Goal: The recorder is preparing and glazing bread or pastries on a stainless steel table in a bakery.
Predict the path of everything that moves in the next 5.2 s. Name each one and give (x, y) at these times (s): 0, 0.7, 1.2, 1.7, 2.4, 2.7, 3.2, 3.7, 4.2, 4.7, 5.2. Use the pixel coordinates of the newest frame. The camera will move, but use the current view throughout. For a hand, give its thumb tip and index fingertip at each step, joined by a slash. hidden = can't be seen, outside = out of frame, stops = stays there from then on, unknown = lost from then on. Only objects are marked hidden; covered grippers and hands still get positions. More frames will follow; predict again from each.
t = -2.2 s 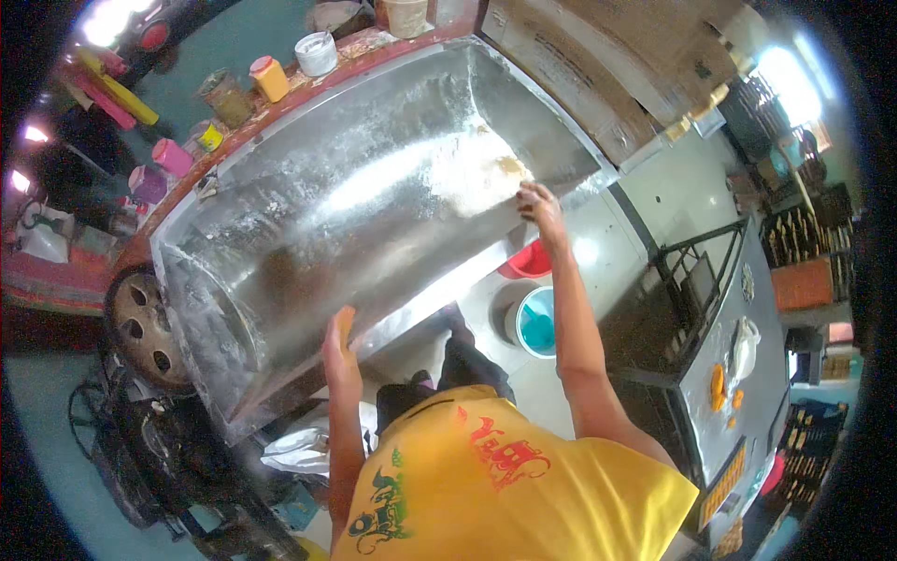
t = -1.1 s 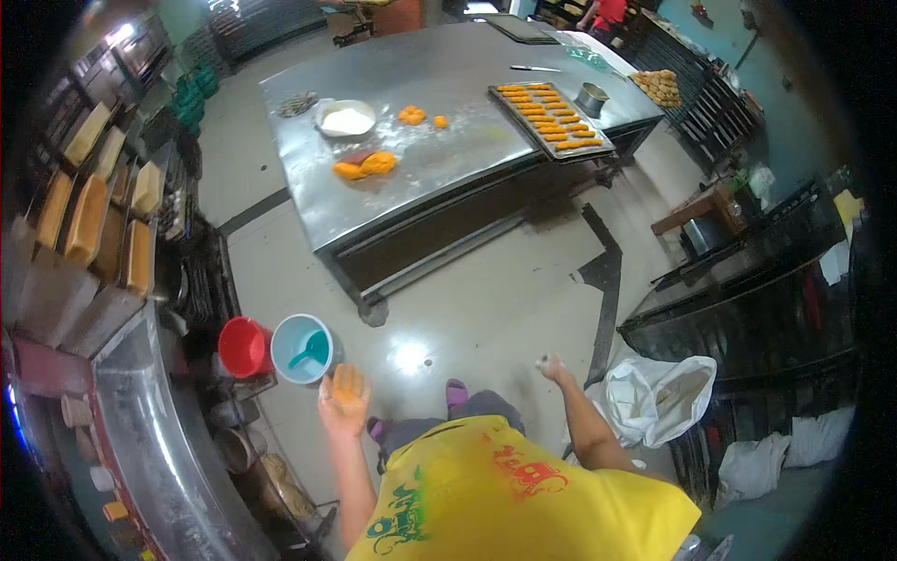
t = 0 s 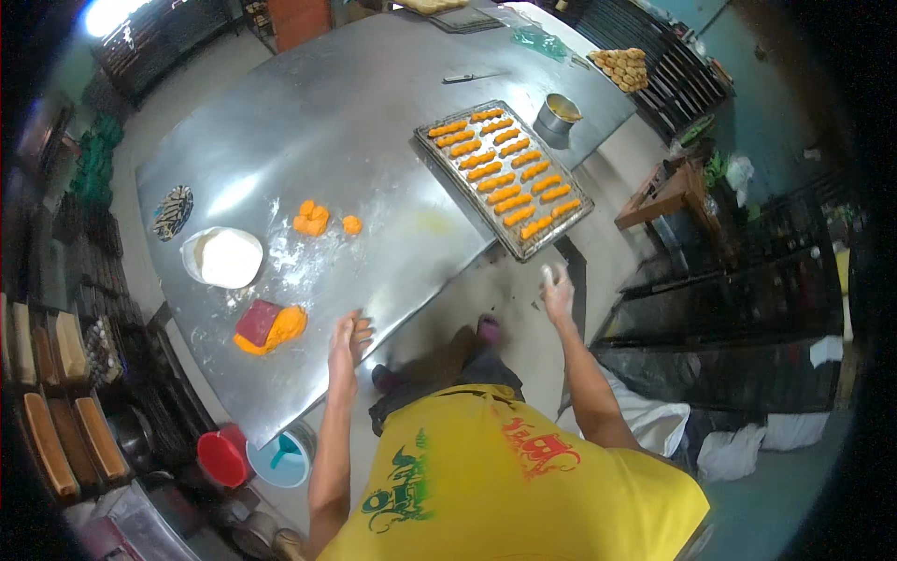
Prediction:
wooden pastry brush: hidden (574, 124) (564, 125) (574, 115) (583, 129) (490, 114) (529, 115) (476, 126) (486, 139) (513, 129) (478, 165)
left hand: (348, 321)/(360, 313) (394, 268)/(369, 276) (390, 276)/(368, 286) (391, 274)/(370, 283) stops
right hand: (545, 266)/(549, 268) (585, 118)/(591, 120) (577, 123)/(583, 124) (576, 108)/(578, 113) (604, 129)/(596, 130) (507, 102)/(505, 112) (527, 103)/(525, 113) (483, 116)/(490, 130) (494, 125)/(496, 135) (534, 112)/(529, 121) (491, 150)/(494, 160)

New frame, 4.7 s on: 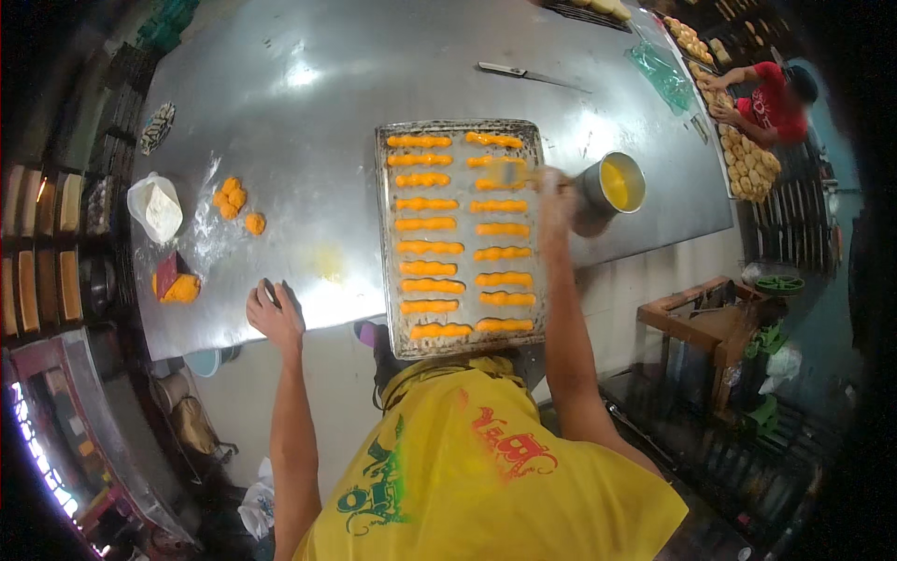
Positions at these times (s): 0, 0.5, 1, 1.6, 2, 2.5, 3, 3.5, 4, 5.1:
wooden pastry brush: (516, 174) (440, 201) (598, 215) (633, 196) (577, 207) (492, 212) (438, 245) (423, 283) (514, 235) (641, 182)
left hand: (279, 287)/(262, 282) (279, 287)/(261, 281) (279, 284)/(262, 279) (278, 284)/(261, 278) (278, 284)/(261, 280) (278, 284)/(261, 279) (279, 283)/(262, 278) (280, 281)/(259, 276) (364, 413)/(371, 413) (411, 395)/(408, 391)
right hand: (559, 166)/(548, 173) (466, 190)/(469, 202) (620, 209)/(611, 210) (649, 198)/(644, 198) (611, 209)/(598, 211) (522, 204)/(517, 209) (457, 232)/(459, 235) (437, 278)/(438, 270) (557, 220)/(544, 224) (652, 168)/(647, 168)

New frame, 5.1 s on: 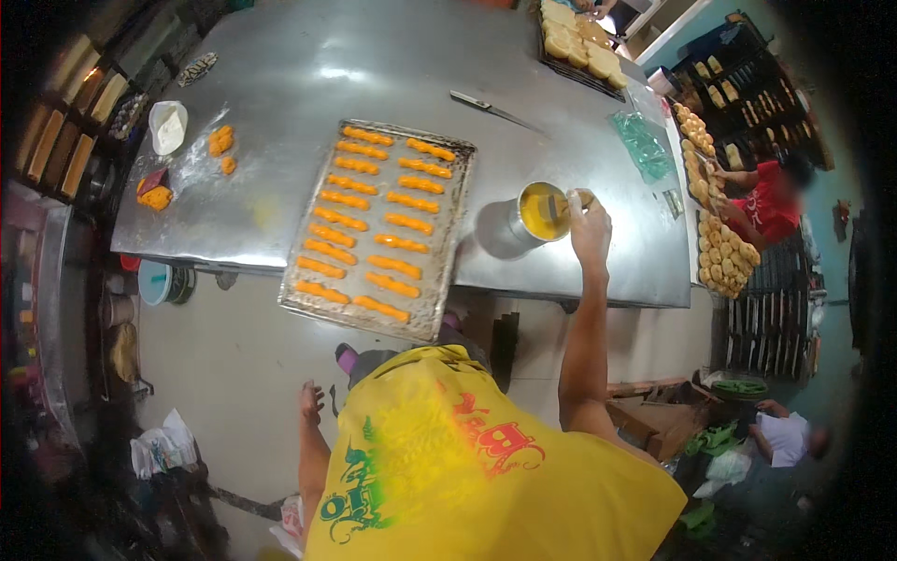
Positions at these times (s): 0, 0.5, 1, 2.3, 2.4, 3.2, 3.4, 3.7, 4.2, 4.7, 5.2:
wooden pastry brush: (558, 206) (566, 201) (346, 266) (413, 274) (426, 276) (463, 253) (564, 197) (546, 217) stops
baking tray filled with orange dough sticks: (378, 224) (378, 224) (378, 224) (378, 224) (378, 224) (378, 224) (378, 224) (377, 227) (388, 224) (392, 219) (355, 184)
left hand: (306, 378)/(308, 377) (359, 389)/(356, 389) (399, 435)/(403, 433) (402, 429)/(405, 426) (407, 429)/(411, 427) (328, 352)/(328, 347) (301, 320)/(301, 317) (291, 301)/(286, 305) (309, 297)/(300, 289) (309, 298)/(300, 295) (272, 271)/(277, 277)
right hand: (571, 191)/(571, 196) (593, 191)/(581, 196) (359, 262)/(346, 252) (419, 269)/(401, 263) (430, 274)/(411, 270) (483, 247)/(468, 239) (567, 184)/(564, 186) (571, 210)/(582, 203) (454, 275)/(455, 276) (467, 262)/(465, 263) (460, 217)/(449, 227)

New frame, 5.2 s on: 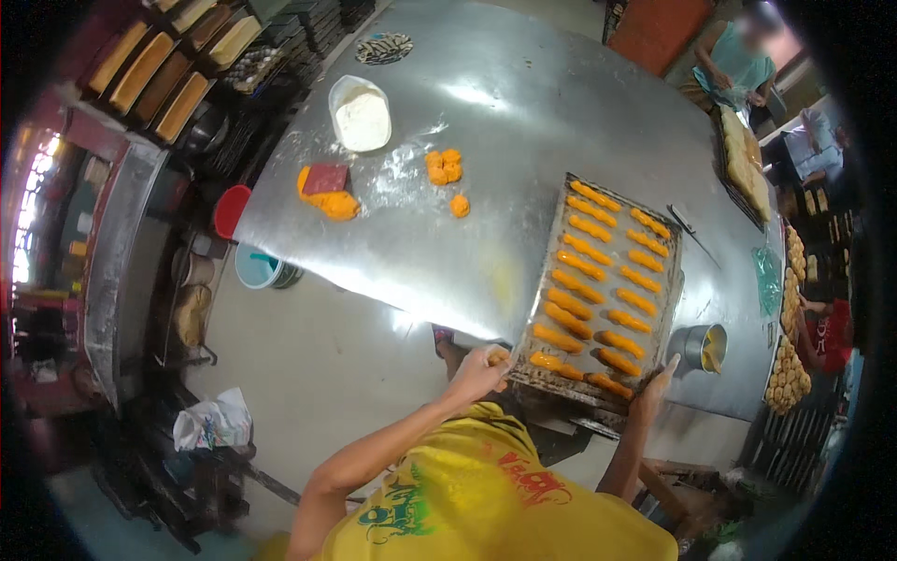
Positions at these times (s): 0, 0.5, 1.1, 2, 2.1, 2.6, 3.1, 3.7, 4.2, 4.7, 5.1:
baking tray filled with orange dough sticks: (603, 292) (559, 199) (547, 142) (503, 113) stops
orange dough piece: hidden hidden hidden (404, 235) (397, 237) (389, 240) (376, 272) (378, 275) (379, 277) (382, 266) (392, 239)
orange dough piece: hidden hidden hidden (430, 230) (430, 230) (446, 235) (480, 257) (484, 289) (487, 313) (491, 305) (504, 274)
orange dough piece: (460, 206) (460, 206) (460, 206) (452, 205) (438, 191) stops
left hand: (512, 359)/(509, 363) (479, 252)/(479, 252) (453, 207)/(453, 188) (398, 245)/(408, 217) (393, 248)/(402, 221) (387, 242)/(395, 235) (382, 248)/(393, 265) (416, 254)/(399, 220) (403, 299)/(391, 264) (411, 288)/(398, 252) (425, 250)/(414, 216)
right hand: (678, 356)/(654, 349) (628, 234)/(620, 239) (601, 176)/(599, 183) (447, 208)/(458, 203) (443, 207)/(457, 204) (435, 230)/(454, 226) (491, 243)/(484, 253) (486, 268)/(516, 250) (465, 319)/(493, 295) (464, 312)/(489, 287) (478, 267)/(504, 243)

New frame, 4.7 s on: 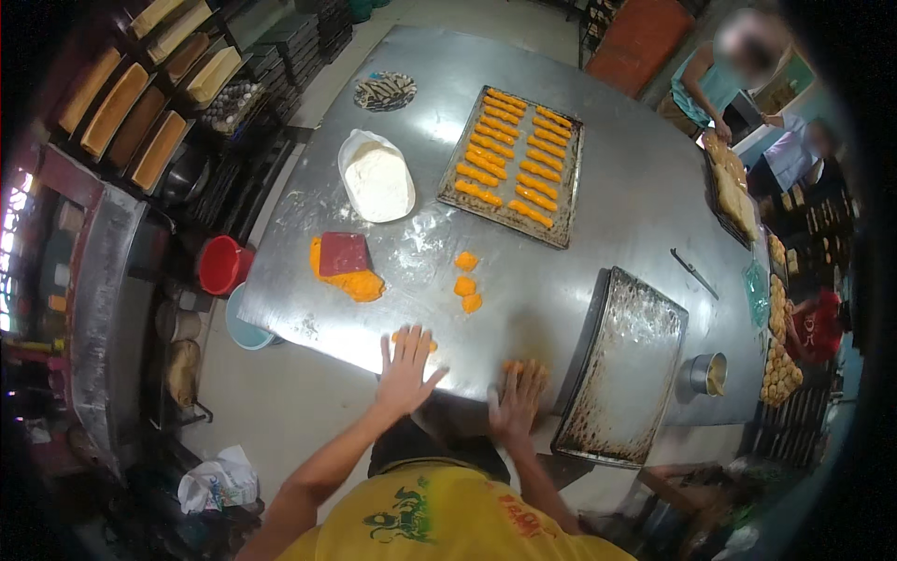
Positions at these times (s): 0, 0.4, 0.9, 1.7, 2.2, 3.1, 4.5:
orange dough piece: (412, 342) (422, 315) (418, 325) (428, 314) (440, 336) (643, 292) (636, 293)
orange dough piece: (523, 369) (533, 338) (528, 354) (532, 342) (559, 355) (630, 308) (630, 308)
left hand: (445, 363)/(428, 326) (458, 325)/(443, 289) (451, 340)/(441, 307) (459, 326)/(457, 295) (448, 343)/(440, 332) (617, 295)/(622, 276) (359, 331)/(352, 308)
right hand: (498, 379)/(521, 353) (507, 333)/(532, 308) (500, 358)/(524, 330) (500, 340)/(528, 318) (577, 346)/(569, 338) (645, 312)/(647, 298) (386, 197)/(386, 181)

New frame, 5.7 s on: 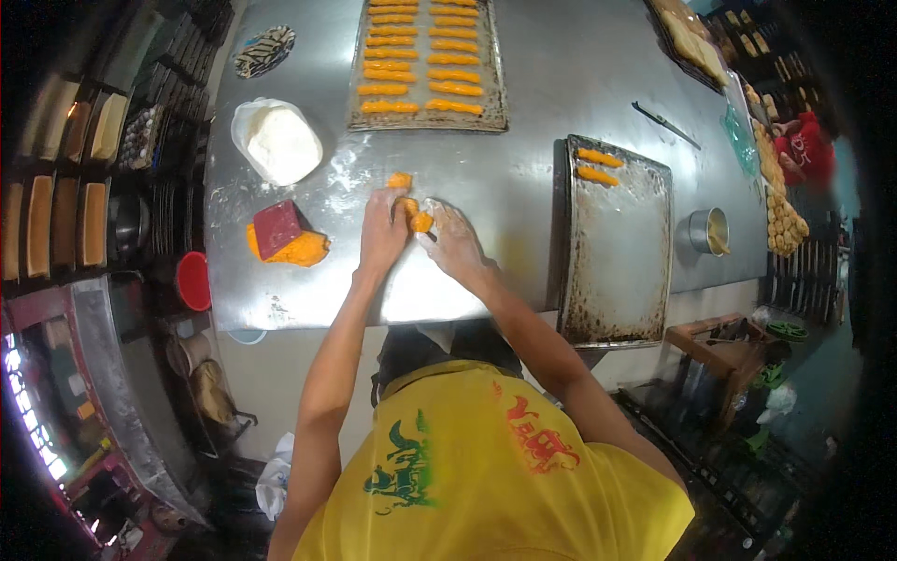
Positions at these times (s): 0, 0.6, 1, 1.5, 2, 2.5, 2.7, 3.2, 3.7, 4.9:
orange dough piece: (408, 208) (402, 239) (397, 261) (391, 289) (387, 282) (389, 277) (381, 263) (384, 259) (380, 260) (592, 205)
orange dough piece: (422, 222) (483, 234) (497, 262) (513, 293) (508, 277) (507, 275) (500, 262) (501, 260) (500, 263) (603, 258)
left hand: (398, 208)/(399, 191) (401, 248)/(403, 228) (415, 266)/(378, 243) (430, 300)/(393, 273) (427, 285)/(395, 254) (429, 287)/(395, 260) (424, 255)/(391, 228) (426, 259)/(401, 230) (415, 264)/(392, 235) (577, 198)/(577, 180)
right hand: (422, 232)/(429, 206) (492, 249)/(482, 226) (489, 250)/(499, 213) (487, 309)/(498, 271) (476, 294)/(486, 256) (475, 301)/(485, 264) (467, 278)/(479, 242) (466, 275)/(480, 239) (476, 277)/(485, 250) (609, 206)/(608, 190)

